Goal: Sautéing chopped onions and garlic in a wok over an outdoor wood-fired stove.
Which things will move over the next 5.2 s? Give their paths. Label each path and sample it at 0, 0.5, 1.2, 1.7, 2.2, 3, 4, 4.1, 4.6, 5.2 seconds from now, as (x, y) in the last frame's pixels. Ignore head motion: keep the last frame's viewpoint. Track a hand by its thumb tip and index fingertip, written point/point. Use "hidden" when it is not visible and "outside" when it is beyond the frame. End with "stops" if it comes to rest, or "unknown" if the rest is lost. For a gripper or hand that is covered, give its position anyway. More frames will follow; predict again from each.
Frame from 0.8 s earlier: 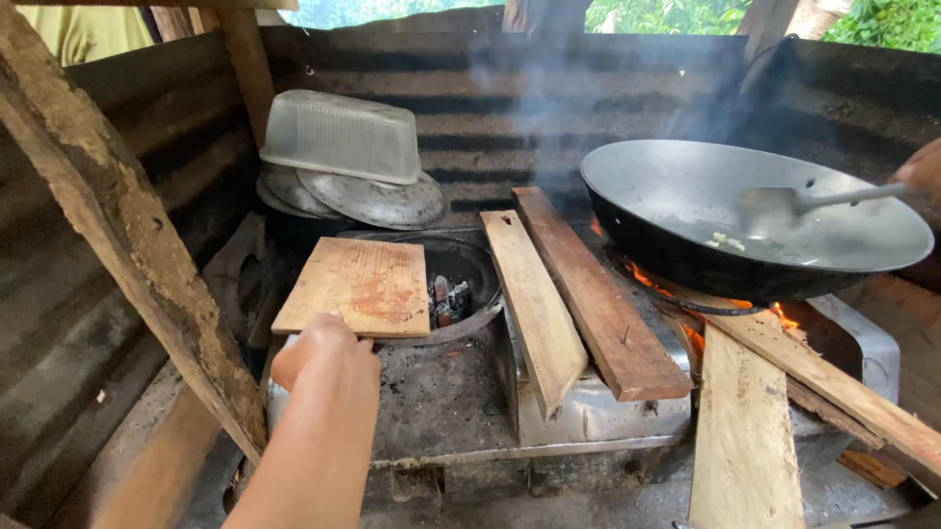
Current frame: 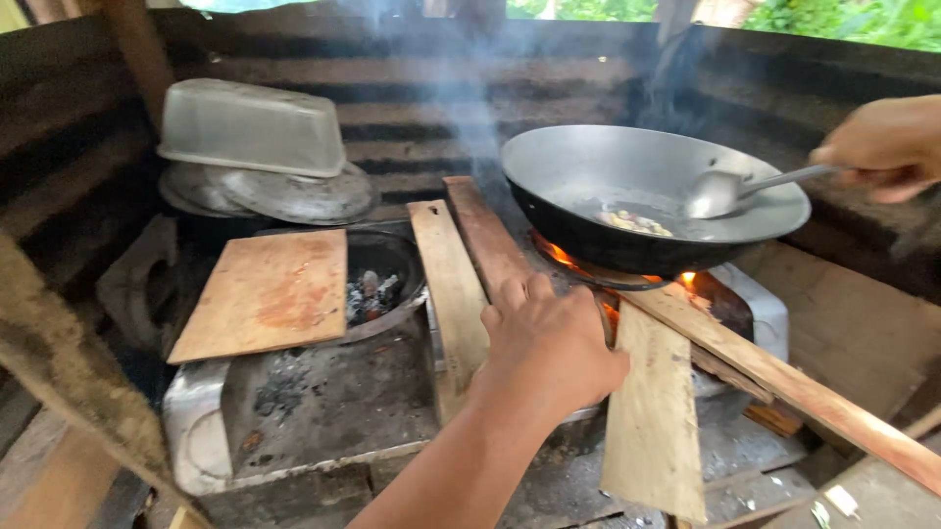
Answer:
long-handled metal spatula: (757, 185) (692, 193) (661, 190) (610, 173) (724, 193) hidden (641, 187) (710, 193) (717, 165) (662, 181)
left hand: (622, 351)/(582, 317) (629, 365)/(592, 325) (622, 378)/(600, 337) (657, 371)/(634, 342) (667, 367)/(636, 343) (677, 365)/(638, 346) (670, 367)/(636, 356) (684, 365)/(638, 342) (680, 367)/(637, 338) (690, 372)/(638, 339)
right hand: (815, 152)/(825, 169) (797, 160)/(798, 162) (750, 165)/(751, 176) (664, 161)/(658, 159) (812, 151)/(797, 146) unknown

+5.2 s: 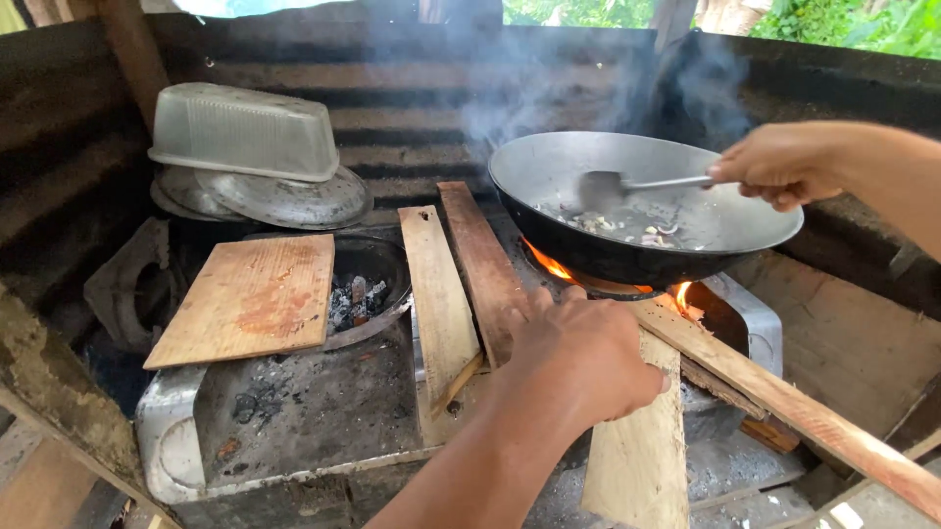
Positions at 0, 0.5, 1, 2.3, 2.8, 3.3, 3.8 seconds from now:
long-handled metal spatula: (654, 185) (607, 175) hidden hidden (671, 193) (675, 163) (681, 171)
left hand: (664, 381)/(615, 346) (661, 368)/(599, 363) (701, 352)/(633, 357) (824, 348)/(754, 369) (814, 359)/(748, 372) (830, 375)/(764, 377) (829, 376)/(770, 376)
right hand: (721, 165)/(723, 187) (676, 156)/(677, 161) unknown

